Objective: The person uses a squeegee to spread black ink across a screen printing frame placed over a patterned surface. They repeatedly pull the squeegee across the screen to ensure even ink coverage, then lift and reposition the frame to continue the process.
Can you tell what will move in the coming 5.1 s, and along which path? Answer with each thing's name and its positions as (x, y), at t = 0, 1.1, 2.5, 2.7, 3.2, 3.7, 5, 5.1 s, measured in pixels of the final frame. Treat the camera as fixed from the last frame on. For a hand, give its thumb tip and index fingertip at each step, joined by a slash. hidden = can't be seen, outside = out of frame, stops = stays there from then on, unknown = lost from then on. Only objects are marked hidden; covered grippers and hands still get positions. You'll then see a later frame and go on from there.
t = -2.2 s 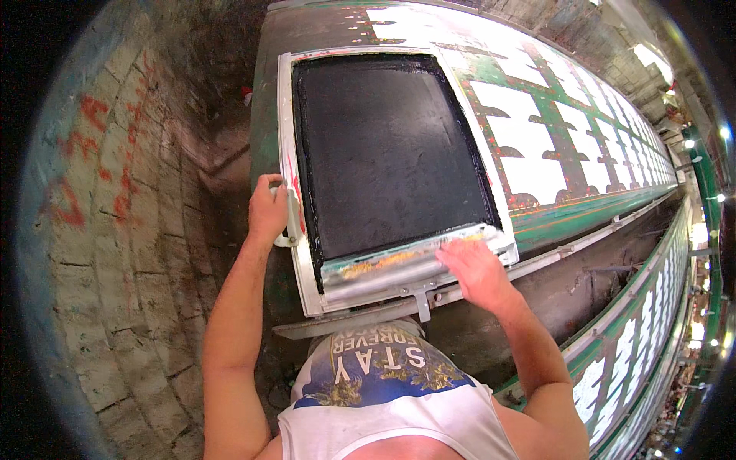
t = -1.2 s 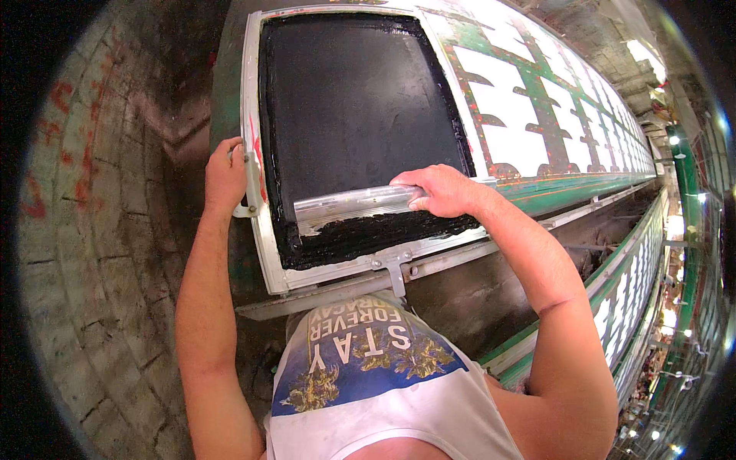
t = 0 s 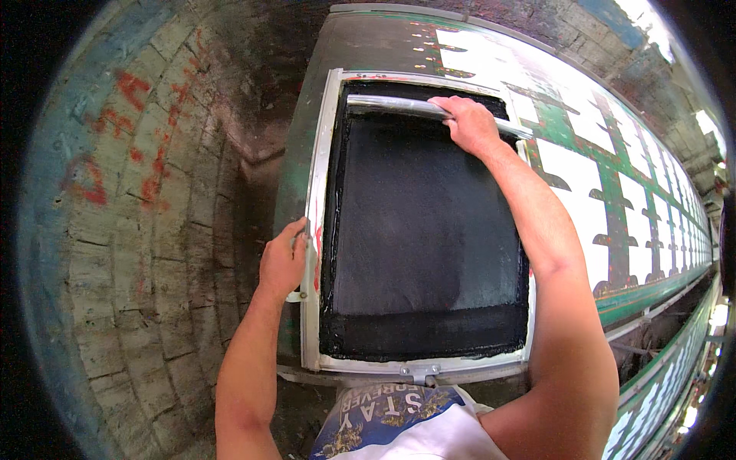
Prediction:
aluminum screen printing frame with black mesh: (425, 221) (425, 221) (425, 221) (427, 207) (438, 208) (499, 208) (571, 231) (572, 235)
long metal squeegee: (437, 114) (441, 192) (449, 361) stops
left hand: (302, 235)/(302, 219) (302, 230)/(303, 214) (286, 209)/(279, 223) (284, 206)/(285, 221) (281, 211)/(292, 223) (338, 193)/(342, 214) (528, 242)/(508, 254) (526, 240)/(502, 249)
right hand: (447, 121)/(432, 100) (461, 194)/(447, 185) (531, 327)/(540, 303) (521, 332)/(524, 309) (532, 328)/(531, 312) (577, 315)/(577, 300) (617, 311)/(616, 302) (621, 315)/(627, 301)

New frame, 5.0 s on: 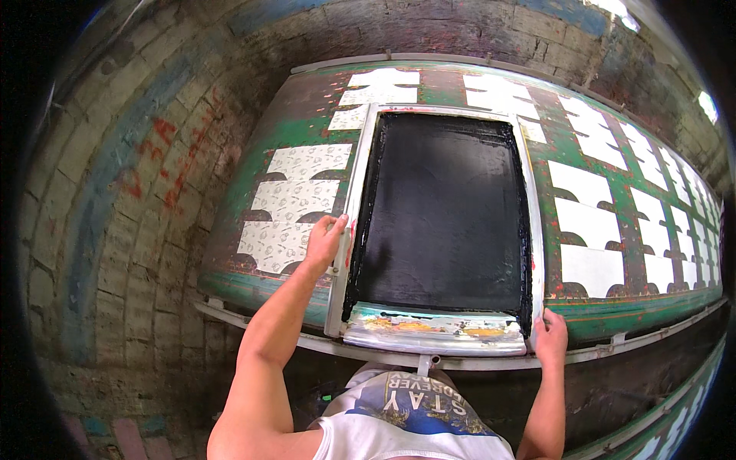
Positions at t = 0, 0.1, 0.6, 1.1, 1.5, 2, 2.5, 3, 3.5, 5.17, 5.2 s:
long metal squeegee: (435, 331) (435, 331) (447, 326) (450, 325) (461, 237) (456, 137) (455, 140) (457, 229) (446, 332) (436, 344) (436, 344)
left hand: (344, 217)/(344, 230) (346, 216)/(342, 227) (355, 219)/(349, 226) (350, 226)/(351, 223) (345, 230)/(345, 227) (341, 237)/(340, 236) (338, 234)/(338, 234) (340, 231)/(339, 231) (344, 223)/(344, 222) (329, 217)/(331, 230) (328, 218)/(330, 230)
right hand: (537, 321)/(542, 310) (524, 322)/(535, 304) (472, 344)/(455, 323) (459, 332)/(446, 320) (468, 244)/(462, 231) (464, 137)/(457, 135) (465, 139)/(457, 137) (468, 224)/(455, 218) (454, 333)/(444, 319) (540, 327)/(540, 320) (541, 327)/(542, 319)

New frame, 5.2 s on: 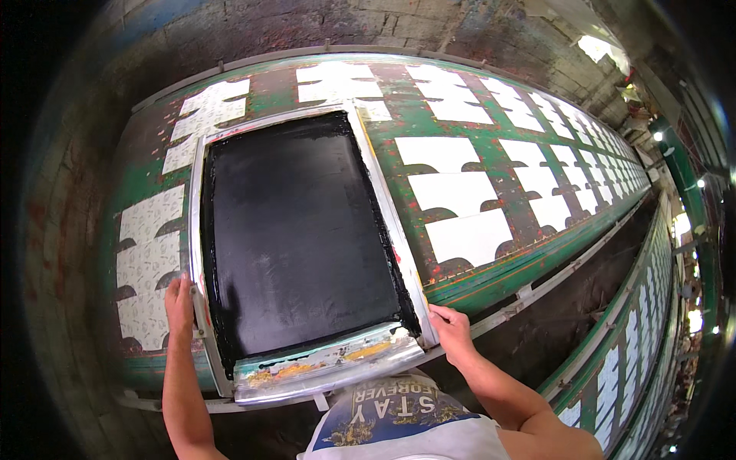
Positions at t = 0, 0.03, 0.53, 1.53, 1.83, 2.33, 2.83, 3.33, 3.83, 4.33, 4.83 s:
aluminum screen printing frame with black mesh: (301, 238) (300, 236) (354, 208) (453, 194) (455, 197) stops
long metal squeegee: (329, 366) (329, 366) (329, 366) (329, 366) (329, 366) (478, 290) (493, 277) (483, 267) (436, 155) (418, 130) (436, 183)
left hand: (183, 275)/(191, 285) (183, 276)/(190, 286) (213, 239)/(221, 254) (377, 222)/(372, 237) (383, 221)/(373, 235) (379, 227)/(370, 229) (385, 230)/(380, 228) (384, 233)/(379, 231) (378, 242)/(375, 240) (379, 246)/(379, 244) (376, 242)/(373, 240)
right hand: (428, 315)/(427, 306) (430, 314)/(428, 305) (479, 277)/(478, 268) (538, 258)/(534, 252) (540, 260)/(539, 250) (516, 302)/(511, 288) (512, 277)/(501, 269) (504, 273)/(497, 265) (460, 160)/(453, 151) (442, 126)/(429, 121) (465, 174)/(455, 168)

